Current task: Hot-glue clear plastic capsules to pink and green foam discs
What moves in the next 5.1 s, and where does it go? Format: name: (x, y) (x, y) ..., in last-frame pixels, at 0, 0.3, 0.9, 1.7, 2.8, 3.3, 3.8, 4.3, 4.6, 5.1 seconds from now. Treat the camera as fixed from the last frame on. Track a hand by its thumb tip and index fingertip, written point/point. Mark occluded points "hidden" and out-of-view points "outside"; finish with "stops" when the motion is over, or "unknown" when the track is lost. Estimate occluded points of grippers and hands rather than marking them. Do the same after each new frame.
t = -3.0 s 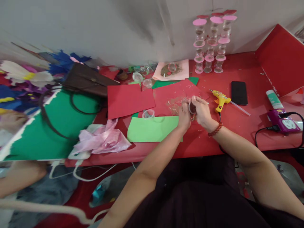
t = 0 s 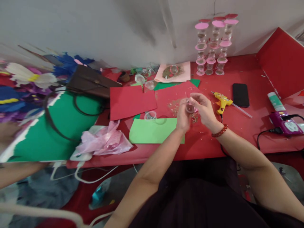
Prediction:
left hand: (185, 98)/(191, 103) (190, 101)/(195, 104) (189, 102)/(193, 104) (188, 101)/(192, 103) (190, 101)/(192, 106) (190, 102)/(193, 105) (183, 97)/(188, 101) (194, 102)/(191, 101) stops
right hand: (189, 98)/(191, 97) (190, 97)/(191, 102) (196, 91)/(196, 100) (191, 100)/(191, 103) (192, 99)/(193, 104) (194, 93)/(197, 103) (190, 97)/(191, 98) (193, 96)/(193, 97) (190, 101)/(189, 100) (194, 103)/(193, 106)

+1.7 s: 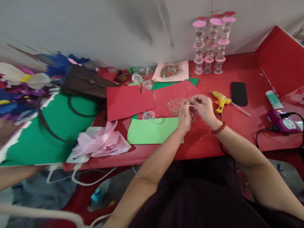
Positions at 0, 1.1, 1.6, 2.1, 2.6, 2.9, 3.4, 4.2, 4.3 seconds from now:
left hand: (187, 100)/(190, 103) (188, 100)/(191, 105) (189, 101)/(191, 105) (182, 96)/(187, 100) (193, 102)/(190, 100) stops
right hand: (190, 99)/(190, 103) (191, 98)/(192, 103) (192, 92)/(195, 102) (188, 96)/(190, 97) (192, 95)/(192, 97) (189, 100)/(188, 100) (193, 102)/(191, 106) (191, 98)/(191, 100) (191, 98)/(192, 99)

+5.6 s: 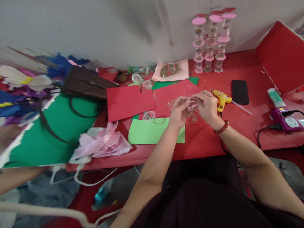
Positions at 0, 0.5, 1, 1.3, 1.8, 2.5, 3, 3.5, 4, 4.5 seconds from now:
clear plastic capsule: (192, 105) (193, 105) (190, 107) (189, 107) (189, 104) (187, 103) (191, 106) (189, 106) (189, 105) (185, 102)
left hand: (192, 99)/(188, 100) (193, 101)/(189, 101) (189, 101)/(186, 102) (188, 100)/(185, 103) (186, 98)/(183, 102) (184, 97)/(181, 101) (191, 100)/(187, 103) (188, 99)/(184, 102) (190, 100)/(186, 102) (182, 97)/(181, 98)
right hand: (195, 97)/(190, 100) (195, 96)/(194, 100) (190, 96)/(194, 103) (188, 96)/(194, 103) (192, 91)/(195, 101) (192, 97)/(192, 94) (193, 99)/(192, 102) (190, 99)/(188, 101) (193, 101)/(188, 102) (198, 96)/(196, 96)

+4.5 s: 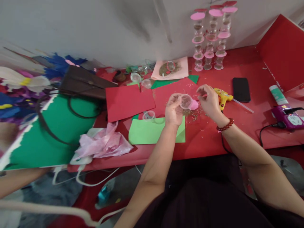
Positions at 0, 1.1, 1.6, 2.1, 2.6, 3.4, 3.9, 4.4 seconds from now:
clear plastic capsule: (185, 101) (192, 105) stops
left hand: (182, 96)/(181, 97) (193, 102)/(188, 100) (190, 98)/(187, 99) (192, 100)/(188, 100) (190, 97)/(187, 99) (193, 101)/(189, 101) stops
right hand: (199, 95)/(197, 95) (200, 85)/(199, 95) (192, 97)/(189, 99) (195, 100)/(191, 103) (190, 94)/(191, 94) (194, 99)/(189, 100) (194, 90)/(193, 98) (194, 99)/(189, 99)

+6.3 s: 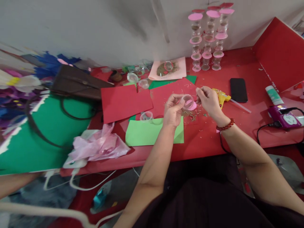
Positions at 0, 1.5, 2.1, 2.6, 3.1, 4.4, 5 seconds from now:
left hand: (187, 99)/(182, 98) (187, 99)/(184, 99) (191, 101)/(187, 99) (195, 103)/(190, 100) (194, 102)/(189, 100) (182, 96)/(180, 94) (183, 95)/(181, 101)
right hand: (195, 90)/(196, 96) (188, 96)/(188, 98) (191, 95)/(190, 99) (192, 94)/(193, 100) (196, 87)/(198, 97) (189, 91)/(191, 92) (181, 104)/(176, 94)

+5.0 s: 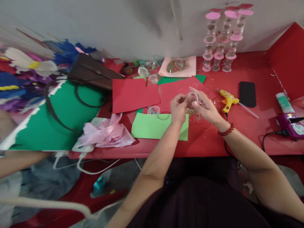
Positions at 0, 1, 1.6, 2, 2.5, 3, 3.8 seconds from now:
clear plastic capsule: (192, 99) (204, 102) (203, 104) (203, 105) (197, 101) (201, 100) (203, 101)
left hand: (193, 93)/(189, 99) (201, 98)/(195, 107) (192, 102)/(194, 105) (189, 98)/(189, 99) (194, 96)/(188, 105) (189, 94)/(189, 97) (193, 92)/(191, 102)
right hand: (190, 102)/(186, 92) (201, 86)/(204, 99) (201, 93)/(202, 100) (196, 92)/(200, 103) (194, 90)/(197, 98) (202, 84)/(198, 99) (202, 85)/(200, 99)

